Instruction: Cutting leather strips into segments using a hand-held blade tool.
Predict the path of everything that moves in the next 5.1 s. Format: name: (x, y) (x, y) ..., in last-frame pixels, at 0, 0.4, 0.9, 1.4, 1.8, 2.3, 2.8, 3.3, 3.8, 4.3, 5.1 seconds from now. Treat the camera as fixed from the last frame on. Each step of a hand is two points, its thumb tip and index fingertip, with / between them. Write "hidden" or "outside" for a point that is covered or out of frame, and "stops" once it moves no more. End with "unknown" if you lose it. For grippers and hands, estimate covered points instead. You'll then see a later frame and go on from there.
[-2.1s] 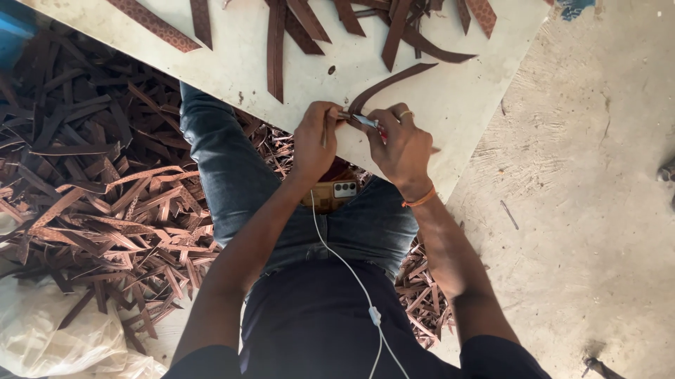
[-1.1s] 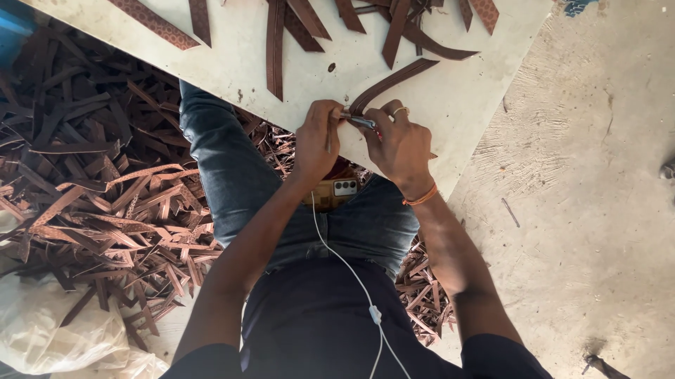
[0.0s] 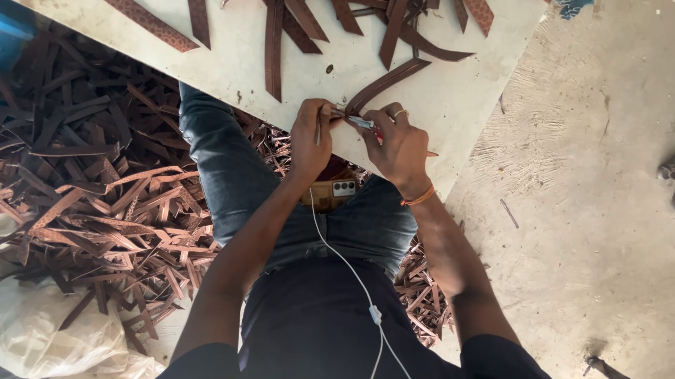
red-handled thread snips: (362, 123) (358, 120) (366, 141) (348, 95) (347, 24) (456, 150) (387, 143) (398, 133) (371, 130) (392, 138) (375, 129)
V-shaped brown leather strap: (359, 101) (357, 103) (354, 105) (224, 158) (91, 212) stops
V-shaped brown leather strap: hidden hidden hidden hidden outside (358, 102) (358, 96) (352, 101) (364, 106) stops
thin brown leather strip: (319, 124) (318, 109) (257, 146) hidden hidden hidden hidden hidden hidden hidden hidden
thin brown leather strip: hidden hidden hidden hidden hidden hidden (329, 107) (355, 115) (321, 120) (343, 131) (351, 131)
left hand: (327, 106)/(328, 109) (316, 104)/(324, 105) (243, 150)/(252, 151) (285, 136)/(291, 137) (301, 137)/(297, 135) (318, 138)/(304, 112) (350, 110)/(361, 107) (350, 124)/(347, 109) (354, 136)/(357, 113) (355, 120)/(352, 118) (359, 118)/(354, 117)
right hand: (363, 127)/(369, 115) (359, 124)/(363, 114) (356, 137)/(363, 125) (328, 88)/(331, 78) (332, 27)/(345, 6) (443, 147)/(433, 137) (384, 145)/(387, 120) (385, 126)/(391, 108) (356, 131)/(361, 131) (369, 135)/(382, 115) (372, 131)/(376, 123)

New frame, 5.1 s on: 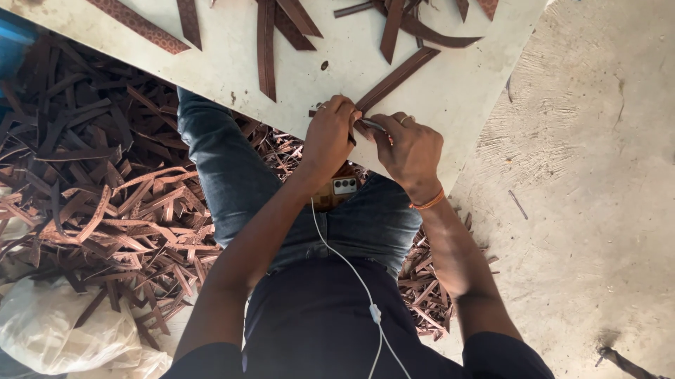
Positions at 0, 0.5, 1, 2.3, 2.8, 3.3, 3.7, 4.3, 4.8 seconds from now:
red-handled thread snips: (373, 126) (371, 126) (375, 123) (370, 121) (366, 114) (365, 120) (365, 121) (362, 115) (366, 123)
thin brown leather strip: (350, 128) (350, 129) (339, 123) (333, 121) (335, 125) (333, 123) (336, 124) (327, 113) (290, 97)
left hand: (358, 114)/(353, 114) (358, 115)/(354, 117) (348, 109)/(347, 109) (339, 108)/(344, 104) (340, 116)/(342, 108) (339, 112)/(340, 104) (341, 108)/(337, 105) (335, 97)/(335, 104) (271, 98)/(280, 98)
right hand: (371, 128)/(374, 119) (370, 126)/(373, 120) (373, 123)/(373, 114) (368, 121)/(369, 116) (364, 118)/(364, 109) (364, 123)/(367, 112) (361, 125)/(368, 116) (360, 121)/(366, 111) (362, 129)/(373, 113)

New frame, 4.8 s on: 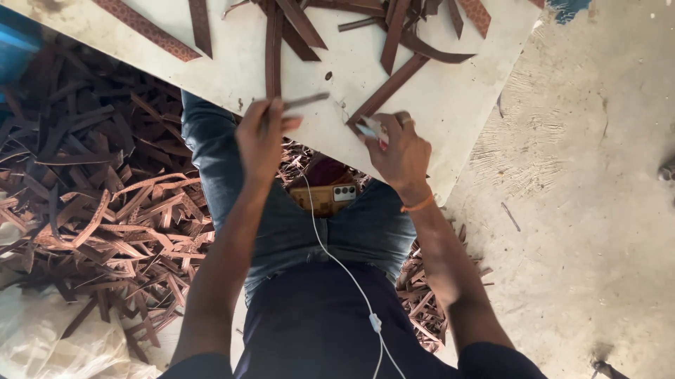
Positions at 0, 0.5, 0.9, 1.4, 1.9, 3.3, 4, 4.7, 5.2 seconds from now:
red-handled thread snips: (368, 130) (259, 181) (390, 134) (385, 136) (407, 132) (393, 126) (383, 133) (371, 124) (373, 124)
V-shaped brown leather strap: (361, 115) (219, 130) (80, 142) stops
V-shaped brown leather strap: hidden hidden hidden hidden (309, 54) (366, 98) (363, 104) stops
thin brown leather strip: hidden hidden hidden hidden hidden (319, 108) (345, 123) (352, 131) (342, 122)
left hand: (277, 104)/(285, 104) (283, 146)/(278, 138) (305, 160)/(311, 160) outside (292, 48)/(302, 56) (356, 121)/(358, 109) (355, 109)/(352, 112) (358, 119)/(353, 117) (355, 109)/(349, 113)
right hand: (364, 135)/(375, 120) (254, 183)/(246, 145) (372, 128)/(374, 118) (369, 127)/(370, 123) (394, 118)/(387, 116) (376, 120)/(372, 118) (378, 130)/(379, 117) (369, 124)/(372, 117) (374, 126)/(376, 118)

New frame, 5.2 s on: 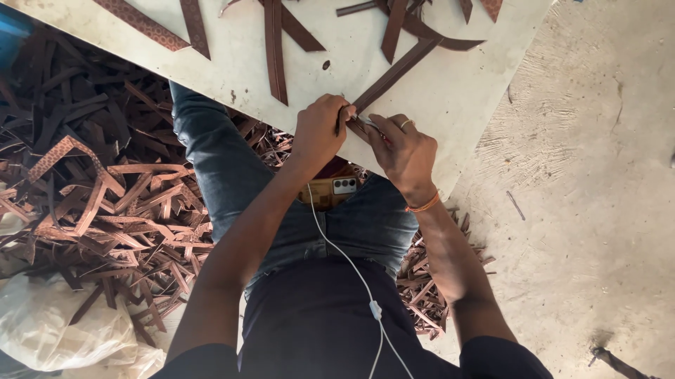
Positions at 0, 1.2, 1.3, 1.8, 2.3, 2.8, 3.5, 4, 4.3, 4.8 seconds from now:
thin brown leather strip: (339, 121) (340, 127) (341, 130) (334, 127) (333, 129) (331, 131) (339, 131) (332, 126) (323, 117) (320, 118)
left hand: (352, 107)/(346, 111) (348, 114)/(348, 113) (350, 114)/(347, 114) (343, 115)/(345, 110) (342, 115)/(345, 111) (340, 119)/(347, 115) (345, 115)/(340, 112) (335, 118)/(337, 108) (337, 107)/(333, 108) (333, 103)/(331, 109)
right hand: (372, 127)/(373, 118) (367, 125)/(372, 119) (364, 125)/(369, 118) (369, 123)/(372, 115) (371, 124)/(377, 116) (366, 127)/(371, 119) (365, 129)/(370, 118) (365, 129)/(371, 121) (360, 124)/(365, 119) (356, 126)/(361, 117)

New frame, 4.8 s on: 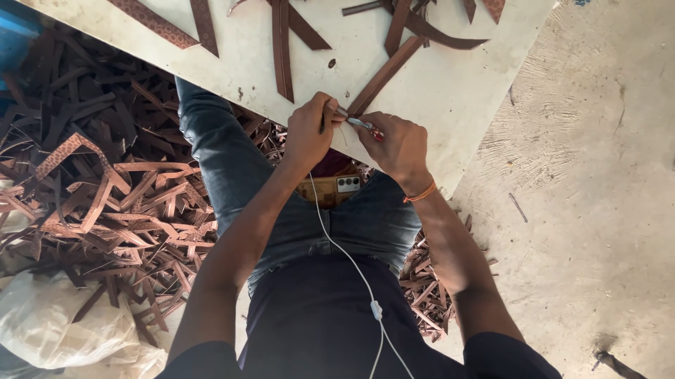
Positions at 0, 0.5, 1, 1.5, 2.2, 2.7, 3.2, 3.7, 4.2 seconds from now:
red-handled thread snips: (364, 125) (366, 124) (373, 141) (277, 176) (410, 125) (484, 125) (411, 122) (388, 131) (398, 147)
V-shaped brown leather strap: (356, 107) (356, 106) (365, 117) (264, 166) (102, 218) (102, 218) hidden hidden hidden
V-shaped brown leather strap: hidden hidden hidden hidden outside (366, 96) (367, 104) stops
thin brown leather strip: (323, 118) (317, 108) (235, 157) hidden hidden hidden hidden hidden hidden
thin brown leather strip: hidden hidden hidden hidden hidden (393, 106) (377, 112) (343, 105) (290, 132)
left hand: (335, 104)/(333, 109) (306, 96)/(318, 101) (243, 154)/(256, 158) (306, 159)/(316, 154) outside (340, 106)/(357, 99) (366, 117)/(363, 108) (349, 105)/(352, 100) (308, 127)/(319, 131)
right hand: (358, 126)/(363, 118) (359, 126)/(367, 111) (366, 145)/(371, 124) (264, 177)/(251, 149) (392, 116)/(392, 111) (469, 116)/(455, 115) (404, 118)/(412, 114) (381, 132)/(388, 118) (374, 127)/(383, 113)

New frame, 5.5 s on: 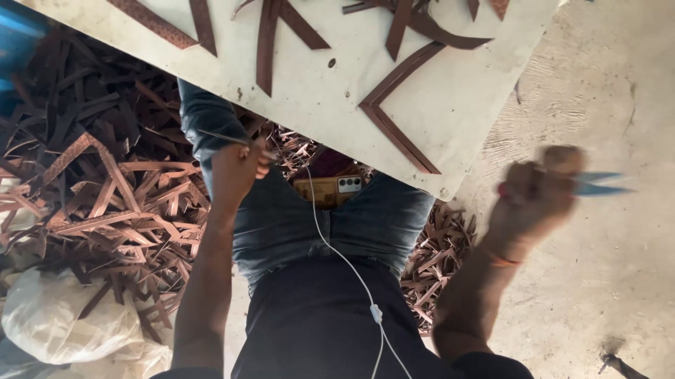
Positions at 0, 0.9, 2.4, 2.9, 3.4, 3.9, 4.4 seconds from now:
red-handled thread snips: (578, 184) (219, 196) (458, 136) (435, 151) (413, 123) (407, 119) (395, 127)
V-shaped brown leather strap: (369, 105) (71, 132) hidden hidden hidden hidden hidden
V-shaped brown leather strap: hidden hidden (401, 97) (366, 86) (375, 103) stops
left hand: (260, 136)/(266, 145) (317, 148)/(313, 146) (375, 147)/(391, 156) (391, 147)/(377, 161) (372, 114)/(371, 96) (375, 122)/(373, 110) (371, 118)/(371, 110)
right hand: (567, 162)/(552, 163) (209, 205)/(191, 161) (436, 125)/(434, 119) (417, 136)/(420, 127) (405, 117)/(411, 109) (401, 112)/(410, 95) (386, 125)/(396, 109)

